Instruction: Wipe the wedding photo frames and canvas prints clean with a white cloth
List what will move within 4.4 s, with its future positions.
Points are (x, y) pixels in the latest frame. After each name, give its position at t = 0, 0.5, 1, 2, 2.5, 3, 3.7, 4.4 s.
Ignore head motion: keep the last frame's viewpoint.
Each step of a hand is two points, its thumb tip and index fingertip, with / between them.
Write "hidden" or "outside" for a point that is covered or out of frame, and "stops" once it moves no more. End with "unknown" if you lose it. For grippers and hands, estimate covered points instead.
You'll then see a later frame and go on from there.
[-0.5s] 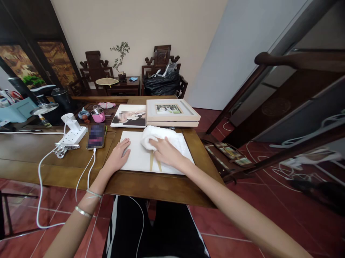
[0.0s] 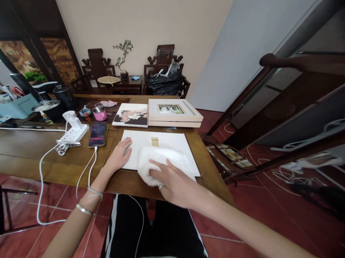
white cloth: (160, 163) (160, 142) (155, 160) (153, 150) (141, 161) (151, 141) (165, 142) (177, 142)
left hand: (132, 149)/(134, 142) (132, 149)/(134, 141) (132, 149)/(134, 142) (131, 148)/(134, 141) (126, 140)/(129, 135) (132, 144)/(135, 141) (132, 148)/(135, 142) (132, 147)/(134, 142)
right hand: (166, 185)/(152, 182) (156, 153)/(146, 150) (161, 179)/(149, 178) (155, 164)/(144, 160) (144, 179)/(131, 180) (154, 147)/(147, 148) unknown

